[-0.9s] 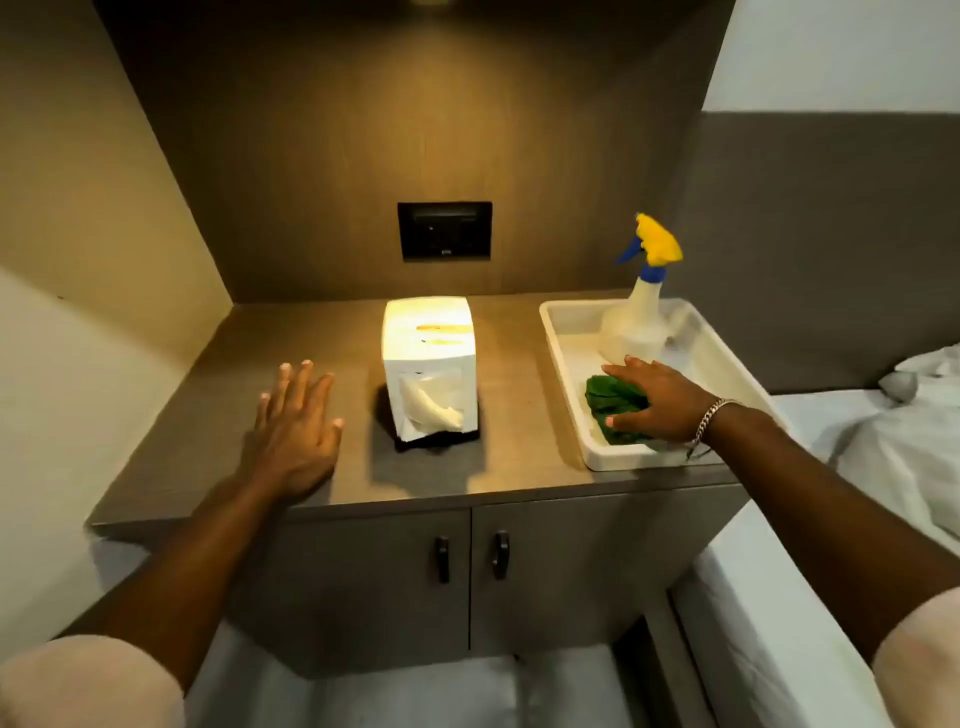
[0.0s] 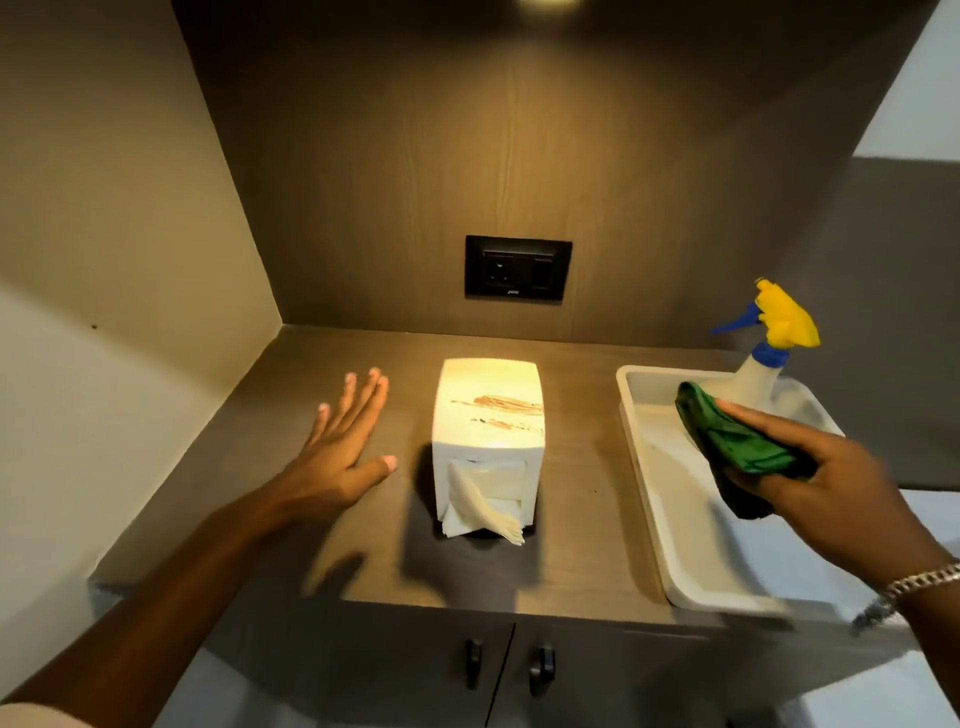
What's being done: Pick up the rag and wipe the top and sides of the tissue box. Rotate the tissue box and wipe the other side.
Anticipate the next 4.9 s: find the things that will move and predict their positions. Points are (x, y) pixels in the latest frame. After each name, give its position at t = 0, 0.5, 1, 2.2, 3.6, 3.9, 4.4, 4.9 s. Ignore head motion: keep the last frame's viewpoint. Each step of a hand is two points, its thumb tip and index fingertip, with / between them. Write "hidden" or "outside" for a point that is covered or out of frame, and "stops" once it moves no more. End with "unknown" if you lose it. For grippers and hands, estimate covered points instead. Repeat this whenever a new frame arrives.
green rag: (735, 447) (543, 389) (486, 383) (603, 465) (546, 460) (549, 481) (509, 550) (561, 661)
white tissue box: (489, 444) (489, 444) (489, 444) (489, 444) (489, 444) (489, 444) (489, 444) (469, 465)
left hand: (400, 458)/(380, 370) (451, 451)/(475, 324) (452, 450)/(478, 337) (449, 452)/(479, 344) (516, 389)/(536, 348) (520, 391)/(537, 347) (520, 395)/(532, 350) (494, 480)/(552, 376)
right hand: (735, 471)/(719, 404) (582, 420)/(522, 345) (524, 415)/(461, 367) (663, 509)/(576, 476) (540, 492)/(548, 419) (551, 512)/(552, 440) (504, 593)/(507, 503) (551, 676)/(558, 602)

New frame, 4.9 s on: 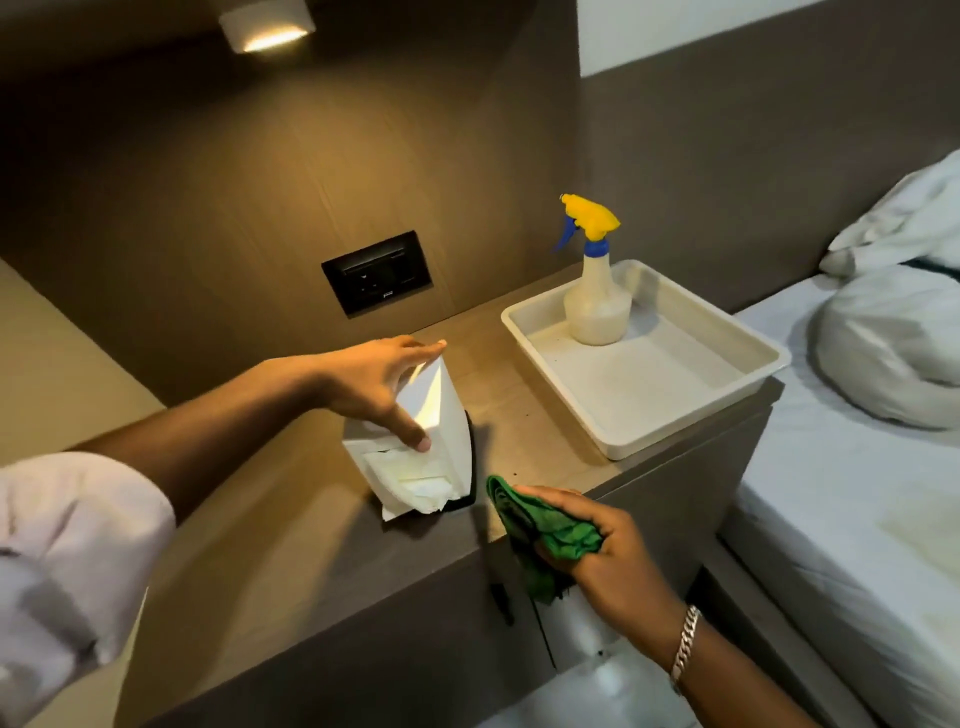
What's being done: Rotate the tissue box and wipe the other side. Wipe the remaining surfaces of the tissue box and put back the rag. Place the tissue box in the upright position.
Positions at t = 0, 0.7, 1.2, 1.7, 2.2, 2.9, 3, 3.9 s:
green rag: (543, 534) (508, 435) (475, 430) (444, 453) (445, 468) (561, 379) (604, 343) (621, 383)
white tissue box: (413, 443) (416, 430) (412, 427) (413, 430) (415, 429) (415, 429) (420, 433) (434, 402)
left hand: (432, 437)/(442, 340) (456, 348)/(384, 379) (433, 362)/(444, 319) (436, 360)/(456, 319) (436, 360)/(455, 319) (426, 358)/(402, 316) (438, 360)/(401, 322) (452, 393)/(359, 361)
right hand: (543, 549)/(519, 493) (497, 452)/(509, 390) (470, 454)/(475, 393) (447, 493)/(450, 419) (440, 502)/(449, 434) (568, 401)/(555, 343) (611, 353)/(583, 310) (486, 329)/(481, 296)

